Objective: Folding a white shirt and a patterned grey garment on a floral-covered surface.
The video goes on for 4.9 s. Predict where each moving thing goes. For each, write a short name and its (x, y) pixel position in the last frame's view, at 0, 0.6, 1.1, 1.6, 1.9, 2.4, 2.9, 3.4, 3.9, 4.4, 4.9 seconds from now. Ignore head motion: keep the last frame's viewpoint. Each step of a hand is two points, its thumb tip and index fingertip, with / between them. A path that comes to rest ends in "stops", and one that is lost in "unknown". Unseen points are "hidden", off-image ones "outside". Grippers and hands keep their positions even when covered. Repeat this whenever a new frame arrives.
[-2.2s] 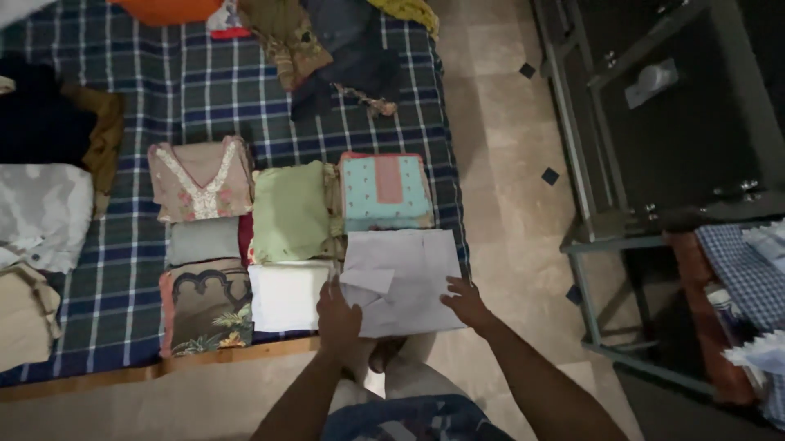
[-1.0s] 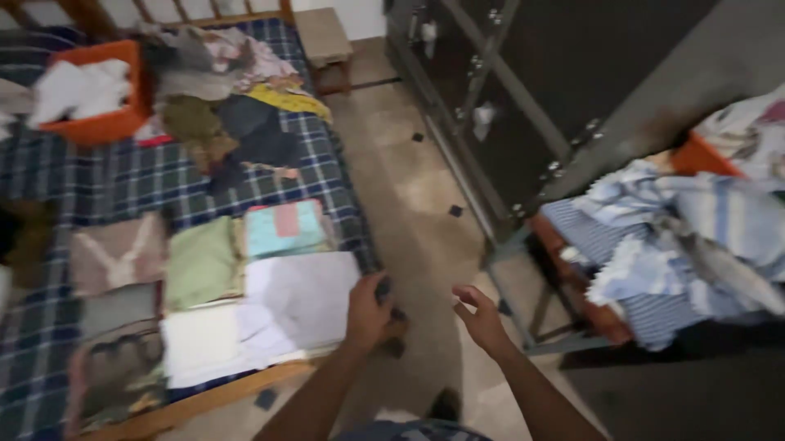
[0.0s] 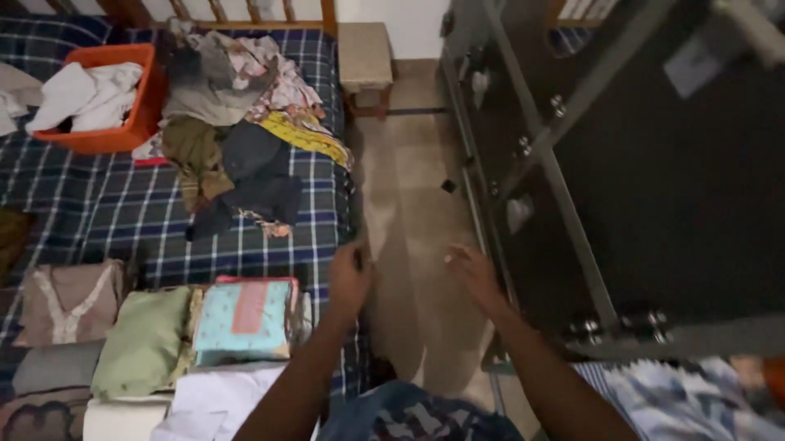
patterned grey garment: (208, 80) (208, 80) (208, 80) (208, 80) (208, 80) (208, 80) (267, 81) (306, 78) (321, 204) (352, 389) outside
left hand: (366, 260)/(360, 244) (326, 230)/(314, 217) (303, 159)/(290, 153) (276, 146)/(269, 141) (287, 166)/(280, 165) (290, 166)/(284, 163) (289, 162)/(295, 169) (310, 144)/(312, 146) (331, 229)/(320, 241) (428, 408)/(414, 433) outside
right hand: (446, 259)/(449, 249) (398, 197)/(396, 190) (347, 143)/(342, 140) (307, 149)/(305, 149) (310, 172)/(305, 169) (304, 191)/(302, 188) (316, 164)/(313, 169) (320, 175)/(299, 159) (271, 201)/(266, 213) (293, 312)/(274, 327) outside

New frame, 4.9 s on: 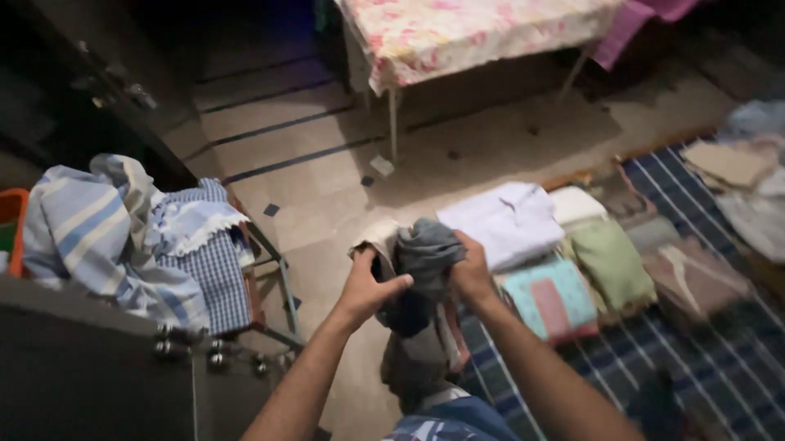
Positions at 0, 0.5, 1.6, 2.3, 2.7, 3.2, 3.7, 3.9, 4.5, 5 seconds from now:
patterned grey garment: (415, 276) (336, 135) outside outside outside outside outside outside outside outside
left hand: (408, 279)/(389, 238) (328, 147)/(330, 134) outside outside outside (492, 2)/(490, 6) (500, 21)/(496, 21) (498, 22)/(496, 18) outside outside
right hand: (444, 247)/(433, 238) (367, 162)/(366, 151) (497, 42)/(496, 36) outside outside outside outside outside outside outside

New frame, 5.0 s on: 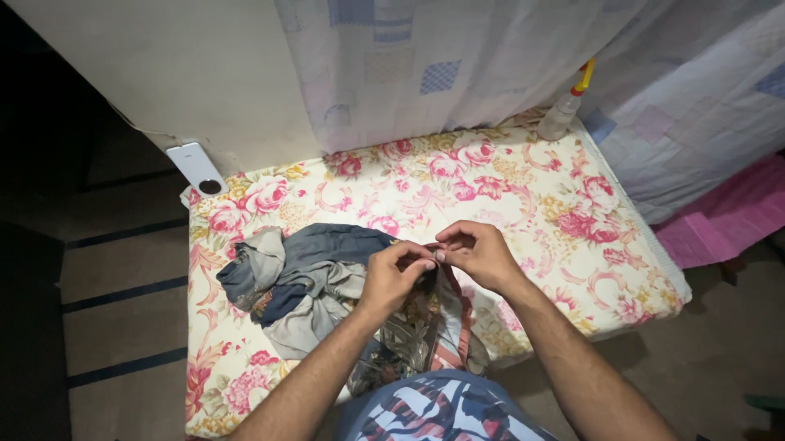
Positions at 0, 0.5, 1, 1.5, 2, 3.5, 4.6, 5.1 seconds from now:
patterned grey garment: (350, 292) (349, 293) (374, 291) (395, 283) (422, 279) (387, 191) (393, 264) (390, 246)
left hand: (429, 262)/(429, 257) (435, 249)/(432, 246) (419, 261)/(409, 238) (342, 239)/(334, 232) (372, 287)/(363, 255) (209, 308)/(207, 281) (309, 312)/(310, 295) (434, 183)/(428, 178)
right hand: (439, 254)/(438, 241) (446, 252)/(443, 241) (511, 196)/(507, 184) (564, 173)/(567, 156) (618, 131)/(631, 122) (636, 166)/(638, 156) (554, 255)/(552, 257) (497, 211)/(495, 205)

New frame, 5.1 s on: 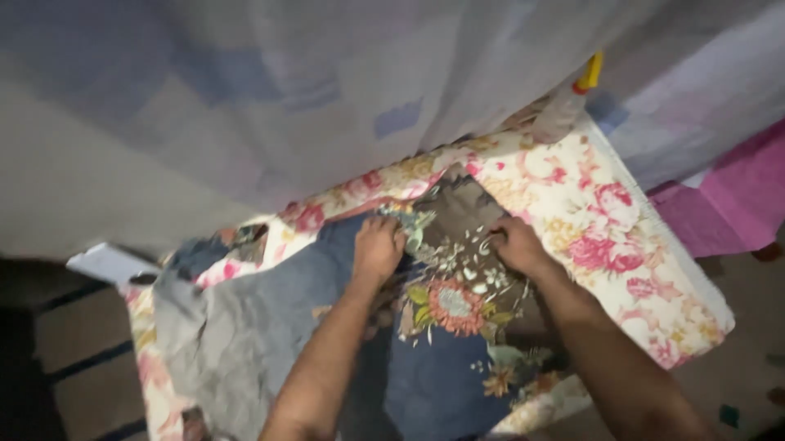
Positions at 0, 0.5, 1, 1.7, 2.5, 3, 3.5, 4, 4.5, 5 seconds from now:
patterned grey garment: (362, 318) (381, 286) (400, 276) (386, 284) (364, 306) (381, 314) (395, 333) (404, 338) (399, 337) (409, 342)
left hand: (405, 235)/(398, 226) (461, 175)/(457, 171) (476, 181)/(475, 176) (236, 276)/(231, 275) (292, 290)/(281, 262) outside/(432, 436) outside/(423, 434) outside outside (430, 439)/(433, 414)
right hand: (495, 242)/(493, 231) (503, 215)/(503, 201) (496, 185)/(490, 177) (540, 129)/(540, 128) (494, 199)/(510, 167) (615, 333)/(635, 327) (617, 324)/(633, 324) (631, 351)/(638, 357) (636, 357)/(652, 347) (560, 376)/(557, 349)

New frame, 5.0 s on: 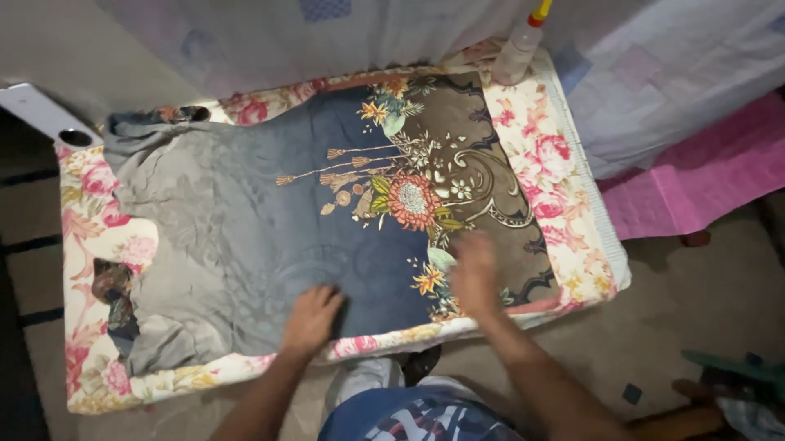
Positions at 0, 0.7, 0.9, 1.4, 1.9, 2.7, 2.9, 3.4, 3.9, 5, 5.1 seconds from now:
patterned grey garment: (325, 220) (321, 200) (321, 191) (321, 181) (316, 177) (314, 208) (306, 213) (299, 213) (276, 222) (298, 205) (291, 199)
left hand: (332, 313)/(340, 294) (351, 187)/(349, 164) (329, 147)/(322, 119) (320, 139)/(310, 109) (315, 140)/(306, 107) (368, 299)/(367, 271) (274, 285)/(260, 264) (129, 298)/(110, 289) (84, 374)/(94, 362) (142, 281)/(129, 271) (140, 263)/(124, 252)
right hand: (456, 267)/(457, 242) (370, 202)/(367, 176) (399, 141)/(406, 111) (376, 124)/(380, 102) (381, 171)/(385, 139) (492, 261)/(517, 238) (439, 243)/(449, 217) (242, 295)/(238, 275) (222, 311)/(229, 261) (249, 265)/(237, 243) (226, 256)/(213, 237)

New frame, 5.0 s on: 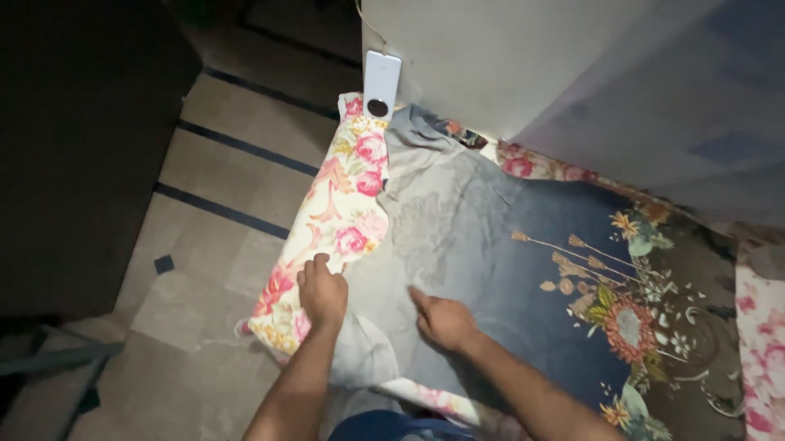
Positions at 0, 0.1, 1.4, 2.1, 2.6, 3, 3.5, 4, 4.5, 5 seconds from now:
patterned grey garment: (515, 294) (517, 289) (528, 265) (537, 297) (519, 301) (519, 299) (533, 300) (530, 269) (538, 280) (544, 284)
left hand: (339, 274)/(331, 258) (346, 257)/(338, 240) (420, 184)/(417, 158) (409, 287)/(419, 267) (322, 352)/(304, 337) (318, 357)/(307, 354) (327, 283)/(316, 272) (360, 226)/(359, 212) (492, 324)/(506, 320) (545, 335)/(544, 329)
right hand: (429, 313)/(424, 284) (420, 296)/(416, 272) (480, 212)/(495, 190) (446, 362)/(441, 333) (455, 397)/(456, 377) (465, 392)/(466, 383) (498, 335)/(499, 330) (498, 296)/(504, 295) (544, 352)/(548, 336) (665, 437)/(665, 434)

